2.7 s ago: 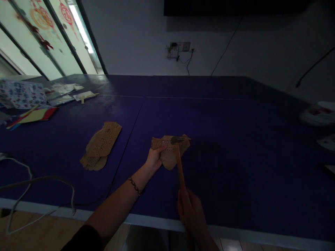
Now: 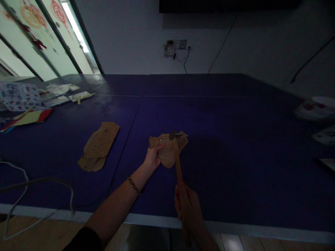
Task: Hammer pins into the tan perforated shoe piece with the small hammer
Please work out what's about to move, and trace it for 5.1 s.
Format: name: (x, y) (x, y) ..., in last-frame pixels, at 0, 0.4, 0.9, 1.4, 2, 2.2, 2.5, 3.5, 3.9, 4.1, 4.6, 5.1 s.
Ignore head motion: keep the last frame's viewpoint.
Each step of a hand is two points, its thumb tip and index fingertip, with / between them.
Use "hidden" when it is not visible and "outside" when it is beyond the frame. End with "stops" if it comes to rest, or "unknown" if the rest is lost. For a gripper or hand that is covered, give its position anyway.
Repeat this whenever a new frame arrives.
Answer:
small wooden-handled hammer: (178, 164) (172, 162) (177, 163) (186, 165) (213, 164) (211, 166) (209, 165) (205, 164) (205, 164) (204, 164) (201, 150) (201, 150)
right hand: (178, 181)/(174, 195) (174, 179)/(172, 195) (179, 181)/(176, 196) (189, 183)/(184, 199) (212, 184)/(213, 191) (212, 186)/(211, 190) (211, 184)/(211, 188) (210, 183)/(216, 192) (208, 183)/(214, 191) (207, 184)/(214, 190) (179, 147)/(177, 148) (180, 146)/(179, 146)

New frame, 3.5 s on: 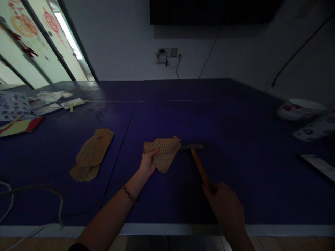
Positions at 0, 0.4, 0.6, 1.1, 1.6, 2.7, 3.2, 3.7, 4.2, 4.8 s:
small wooden-handled hammer: (199, 167) (199, 167) (198, 166) (194, 153) stops
right hand: (205, 185)/(211, 194) (202, 185)/(209, 193) (202, 187)/(209, 192) (173, 151)/(171, 152) (174, 150)/(174, 150) stops

